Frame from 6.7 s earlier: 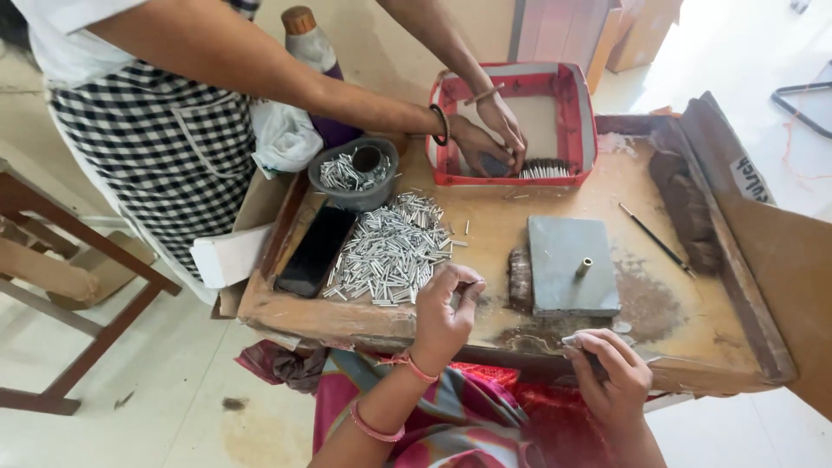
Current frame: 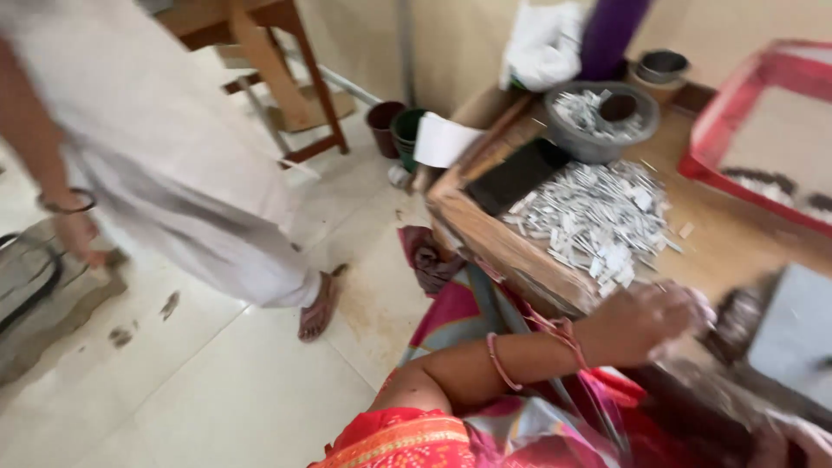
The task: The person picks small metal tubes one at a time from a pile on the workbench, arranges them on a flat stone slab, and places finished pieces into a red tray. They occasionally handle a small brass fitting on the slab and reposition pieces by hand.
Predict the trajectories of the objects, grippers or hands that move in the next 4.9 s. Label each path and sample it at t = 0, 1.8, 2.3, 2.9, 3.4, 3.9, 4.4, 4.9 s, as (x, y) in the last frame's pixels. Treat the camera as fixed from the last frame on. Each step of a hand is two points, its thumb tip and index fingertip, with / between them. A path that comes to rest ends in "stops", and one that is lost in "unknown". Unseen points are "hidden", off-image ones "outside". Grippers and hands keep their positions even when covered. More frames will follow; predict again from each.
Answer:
small silver metal tube: hidden hidden hidden hidden (820, 405) (826, 433) (829, 434) outside

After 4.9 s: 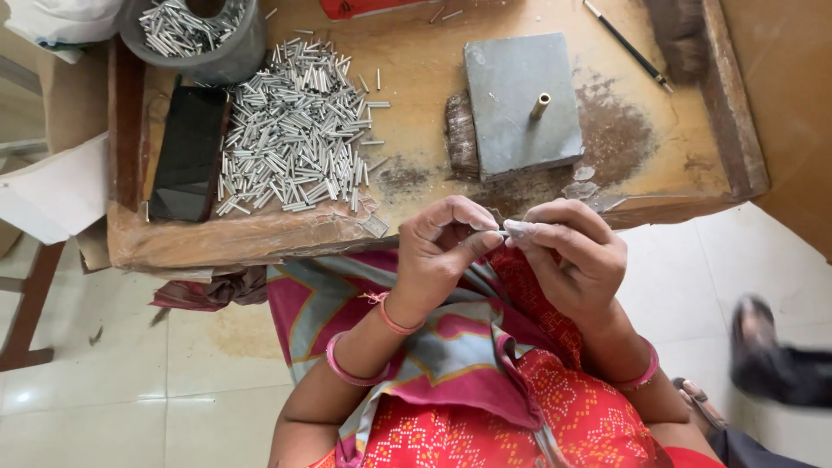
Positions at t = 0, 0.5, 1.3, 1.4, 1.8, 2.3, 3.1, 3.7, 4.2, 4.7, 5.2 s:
small silver metal tube: (502, 233) (505, 243) (507, 238) (517, 238) (543, 182) (600, 133) stops
left hand: (495, 235)/(488, 229) (503, 243)/(495, 240) (506, 242)/(496, 239) (506, 236)/(495, 236) (482, 214)/(473, 186) (455, 192)/(435, 128) (451, 171)/(452, 152) (449, 181)/(454, 163) (440, 185)/(446, 128) (476, 226)/(491, 216) (409, 182)/(420, 157)
right hand: (520, 232)/(521, 224) (518, 242)/(527, 233) (519, 239)/(533, 234) (518, 238)/(531, 234) (560, 180)/(565, 184) (518, 156)/(519, 151) (467, 164)/(464, 149) (522, 230)/(532, 219) (526, 214)/(530, 203) (502, 236)/(500, 216) (508, 217)/(514, 208)

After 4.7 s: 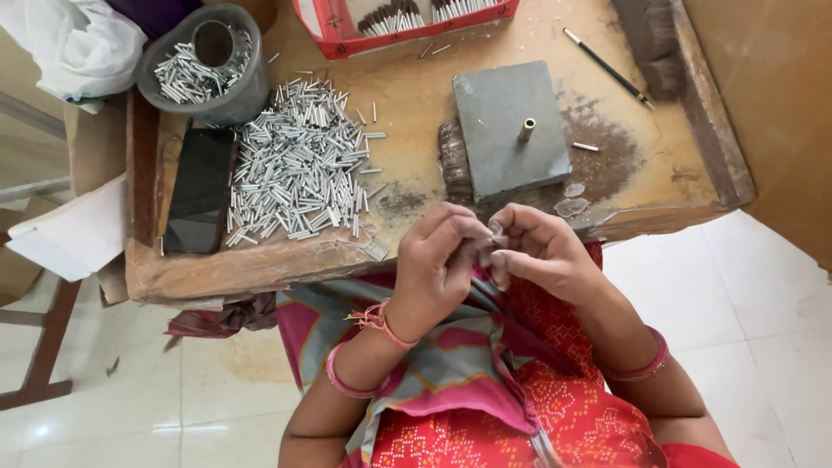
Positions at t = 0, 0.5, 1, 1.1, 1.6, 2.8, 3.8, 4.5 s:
small silver metal tube: hidden hidden hidden (465, 206) (506, 240) (505, 250) (512, 262) (508, 254)
left hand: (471, 246)/(483, 236) (407, 208)/(415, 184) (412, 203)/(418, 187) (445, 221)/(457, 204) (498, 251)/(503, 237) (500, 256)/(487, 251) (506, 266)/(498, 260) (501, 259)/(494, 252)
right hand: (497, 253)/(494, 235) (501, 236)/(506, 227) (503, 224)/(511, 217) (501, 225)/(508, 219) (523, 237)/(515, 234) (535, 257)/(534, 251) (535, 261)/(535, 255) (515, 259)/(520, 234)

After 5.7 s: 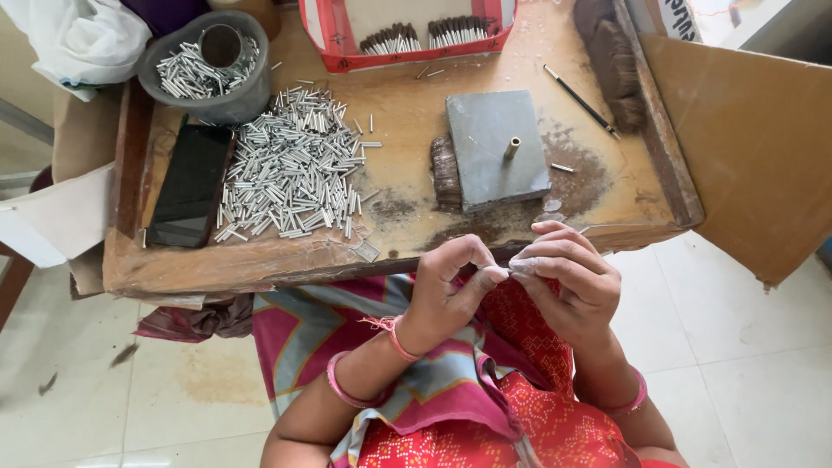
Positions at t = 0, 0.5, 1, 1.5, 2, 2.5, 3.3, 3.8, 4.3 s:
small silver metal tube: (504, 270) (498, 253) (578, 158) (586, 151) stops
small silver metal tube: hidden hidden hidden hidden hidden hidden hidden (468, 213) (492, 237)
left hand: (502, 270)/(490, 273) (494, 255)/(484, 259) (461, 221)/(447, 174) (431, 210)/(422, 155) (433, 191)/(437, 172) (461, 215)/(463, 184) (431, 214)/(429, 205) (450, 225)/(460, 211) (486, 249)/(494, 235)
right hand: (514, 270)/(524, 262) (500, 257)/(508, 254) (585, 164)/(588, 162) (469, 184)/(467, 179) (453, 189)/(453, 173) (487, 202)/(482, 204) (491, 242)/(496, 232) (487, 232)/(489, 230) (511, 235)/(502, 234)

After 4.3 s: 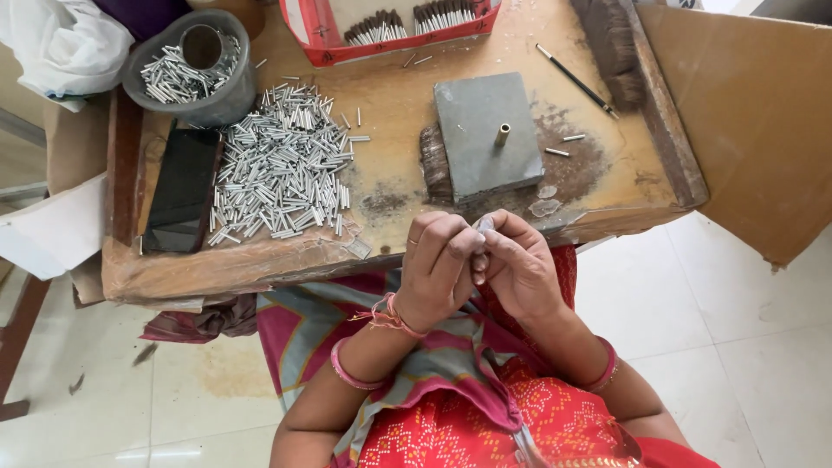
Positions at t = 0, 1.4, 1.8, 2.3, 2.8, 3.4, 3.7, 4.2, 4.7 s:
small silver metal tube: (478, 231) (481, 244) (484, 250) (474, 260) (414, 225) (461, 247) (466, 249) (471, 223) (522, 152)
left hand: (472, 245)/(477, 231) (479, 254)/(467, 248) (480, 258)/(469, 251) (459, 269)/(467, 264) (417, 235)/(405, 233) (453, 244)/(446, 251) (462, 251)/(450, 251) (465, 229)/(453, 226) (437, 205)/(416, 157)
right hand: (499, 228)/(491, 227) (493, 252)/(494, 232) (497, 254)/(502, 234) (489, 260)/(488, 240) (453, 224)/(449, 206) (470, 246)/(479, 240) (473, 249)/(481, 243) (479, 215)/(478, 209) (521, 157)/(522, 156)

